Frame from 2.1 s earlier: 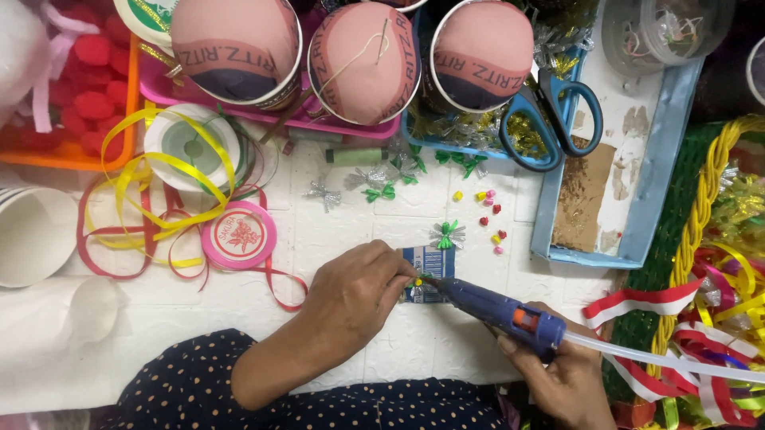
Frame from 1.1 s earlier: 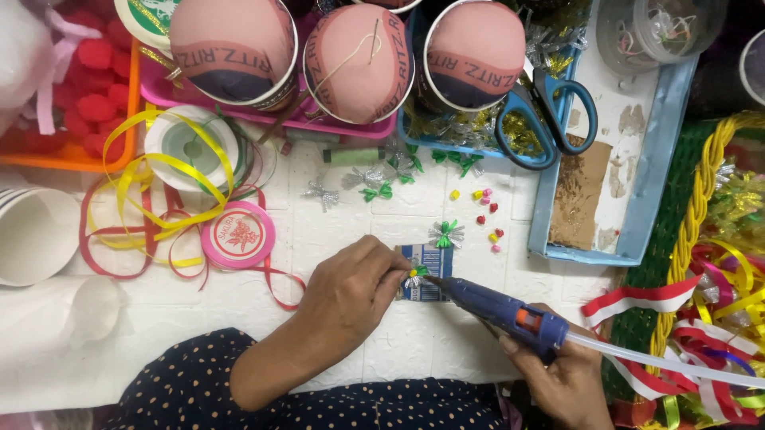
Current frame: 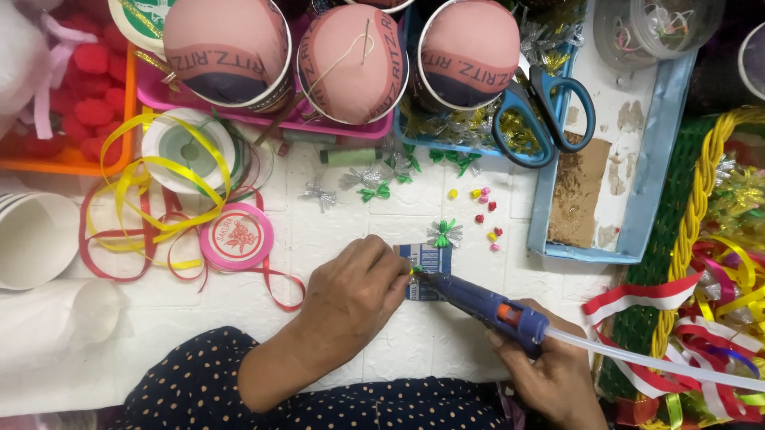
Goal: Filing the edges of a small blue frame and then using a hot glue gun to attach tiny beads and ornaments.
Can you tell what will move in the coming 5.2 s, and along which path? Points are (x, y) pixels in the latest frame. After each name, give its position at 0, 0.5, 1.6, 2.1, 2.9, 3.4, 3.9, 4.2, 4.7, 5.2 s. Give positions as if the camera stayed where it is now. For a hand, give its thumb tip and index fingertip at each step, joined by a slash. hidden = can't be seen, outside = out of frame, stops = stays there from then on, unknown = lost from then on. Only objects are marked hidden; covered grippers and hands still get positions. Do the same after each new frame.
tiny red bead: hidden hidden hidden hidden (395, 265) (399, 263) (386, 258) (388, 253) stops
left hand: (402, 269)/(401, 271) (402, 271)/(402, 269) (391, 264)/(391, 282) (411, 273)/(406, 270) (391, 265)/(383, 263) (391, 257)/(391, 256) (377, 254)/(372, 256) (386, 251)/(370, 252) (385, 255)/(376, 252) (386, 252)/(377, 254)
right hand: (494, 332)/(496, 329) (495, 335)/(499, 350) (491, 331)/(495, 330) (496, 341)/(509, 310) (491, 335)/(493, 322) (491, 335)/(492, 325) (492, 339)/(495, 317) (494, 343)/(505, 311) (491, 341)/(491, 327) (498, 343)/(498, 332)

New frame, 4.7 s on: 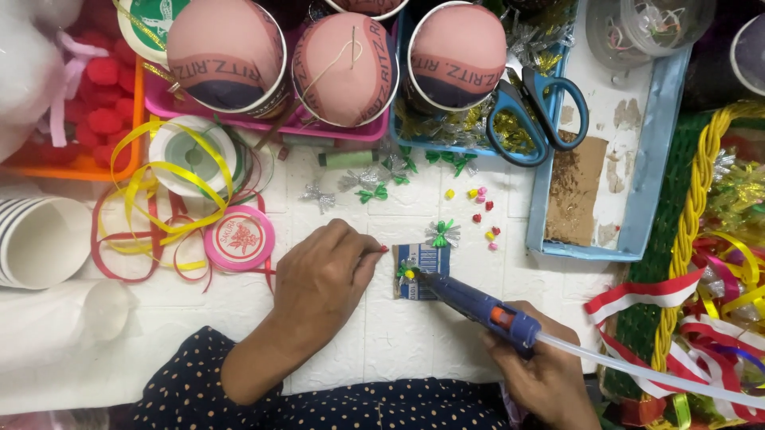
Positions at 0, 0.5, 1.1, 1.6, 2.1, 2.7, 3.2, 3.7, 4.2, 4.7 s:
blue hot glue gun: (490, 312) (502, 319) (504, 310) (593, 304) (567, 304) (525, 324) (524, 318) stops
green and silver bow with yellow bead: (406, 274) (406, 274) (419, 256) stops
tiny red bead: (384, 248) (389, 248) (415, 263) (418, 272) stops
left hand: (381, 253)/(373, 250) (382, 250)/(374, 252) (407, 267)/(411, 262) (406, 277)/(406, 277) (404, 272)/(408, 267) stops
right hand: (489, 339)/(490, 325) (496, 340)/(496, 329) (498, 333)/(504, 309) (569, 327)/(570, 317) (545, 325)/(551, 312) (513, 349)/(522, 322) (515, 342)/(521, 323) (513, 341)/(513, 325) (512, 339)/(514, 318) (514, 340)/(520, 316)

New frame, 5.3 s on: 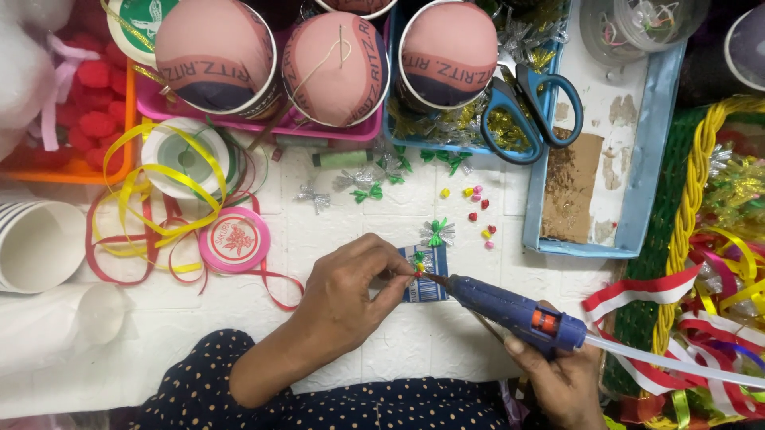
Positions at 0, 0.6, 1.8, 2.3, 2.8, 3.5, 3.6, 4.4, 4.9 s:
blue hot glue gun: (520, 315) (521, 316) (643, 257) (632, 254) (631, 254) (626, 251) stops
left hand: (405, 273)/(407, 273) (405, 272)/(405, 272) (404, 267)/(399, 281) (404, 263)/(407, 277) (409, 263)/(401, 293) (384, 267)/(390, 279) (386, 269)/(392, 279) (395, 266)/(406, 272) (432, 248)/(423, 246)
right hand: (510, 337)/(515, 316) (510, 338)/(517, 316) (622, 292)/(614, 286) (614, 291)/(609, 267) (612, 291)/(610, 269) (603, 285)/(598, 265) stops

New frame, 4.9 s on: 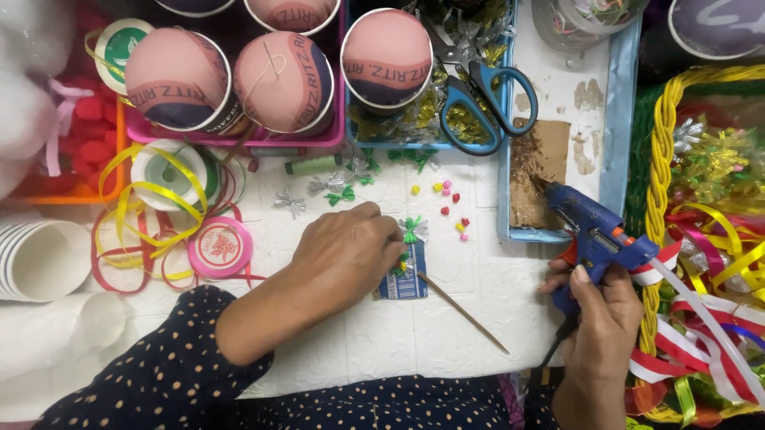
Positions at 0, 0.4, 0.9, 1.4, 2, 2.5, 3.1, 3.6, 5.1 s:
blue hot glue gun: (596, 235) (595, 235) (596, 235) (597, 236) (599, 238) (610, 244) (535, 325) (486, 326) (479, 319)
green and silver bow with yellow bead: (402, 263) (395, 264) (387, 271) (393, 275) stops
left hand: (399, 244)/(394, 243) (389, 240)/(371, 264) (375, 263)/(359, 284) (394, 257)/(378, 253) (433, 188)/(433, 199) (442, 198)/(442, 192) (384, 263)/(393, 255) (372, 267)/(381, 261) (377, 268)/(380, 266)
right hand: (576, 270)/(573, 253) (576, 270)/(574, 252) (576, 269)/(575, 252) (576, 271)/(575, 252) (578, 270)/(577, 258) (587, 276)/(591, 257) (519, 353)/(548, 315) (469, 346)/(474, 335) (468, 341)/(477, 341)

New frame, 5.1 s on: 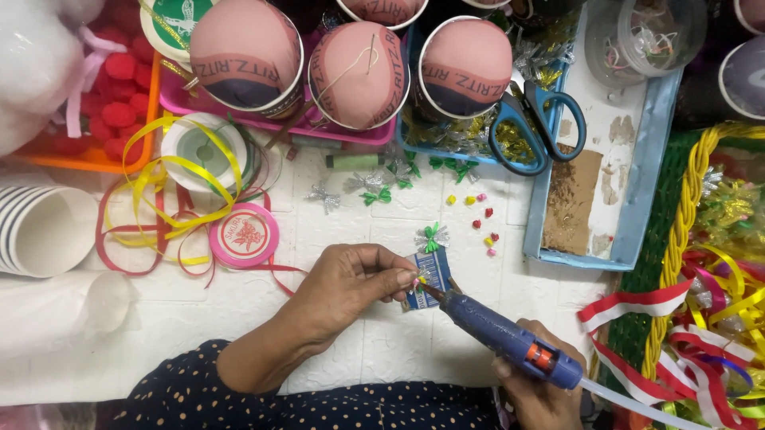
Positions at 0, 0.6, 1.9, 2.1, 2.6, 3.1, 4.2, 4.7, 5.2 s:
blue hot glue gun: (512, 339) (520, 337) (633, 239) (629, 233) (612, 236) stops
right hand: (493, 358)/(499, 358) (501, 353)/(499, 341) (614, 272)/(624, 248) (622, 263)/(614, 250) (640, 299)/(648, 288) (518, 316)/(521, 299) (480, 314)/(479, 303) (435, 296)/(435, 292) (441, 293)/(434, 292)

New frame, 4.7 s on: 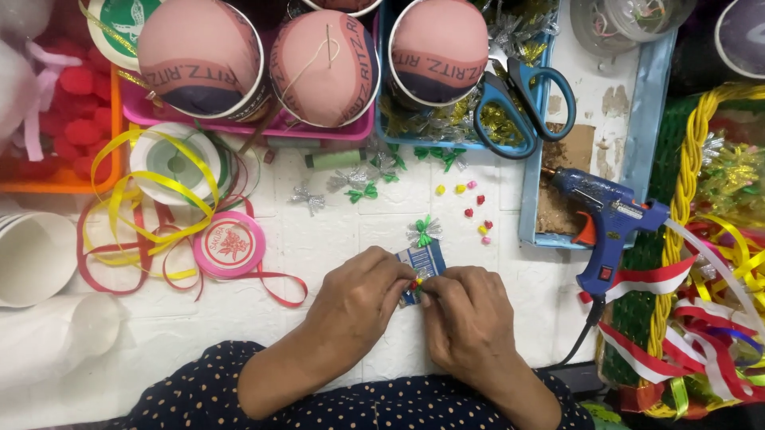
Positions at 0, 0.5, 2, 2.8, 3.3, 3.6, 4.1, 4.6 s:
small blue card frame: (422, 269) (422, 269) (422, 269) (425, 274) (425, 271) (420, 262) (388, 231) (383, 228)
green and silver bow with yellow bead: (417, 284) (419, 285) (423, 287) (419, 290) (417, 291) (416, 278) (377, 239) hidden
green and silver tinsel bow: (423, 231) (423, 231) (423, 231) (423, 231) (423, 231) (443, 228) (402, 193) hidden
tiny red bead: (412, 287) (417, 288) (418, 289) (417, 291) (417, 292) (415, 280) (375, 242) hidden
left hand: (407, 280)/(412, 276) (405, 286)/(412, 282) (409, 288)/(414, 283) (422, 294)/(419, 277) (428, 304)/(421, 277) (414, 291)/(411, 263) (368, 251)/(368, 218) (379, 246)/(373, 231)
right hand: (430, 292)/(430, 288) (437, 288)/(430, 288) (440, 291)/(438, 286) (494, 279)/(485, 268) (452, 294)/(459, 282) (438, 298)/(440, 279) (417, 243)/(408, 227) (392, 197)/(385, 196)

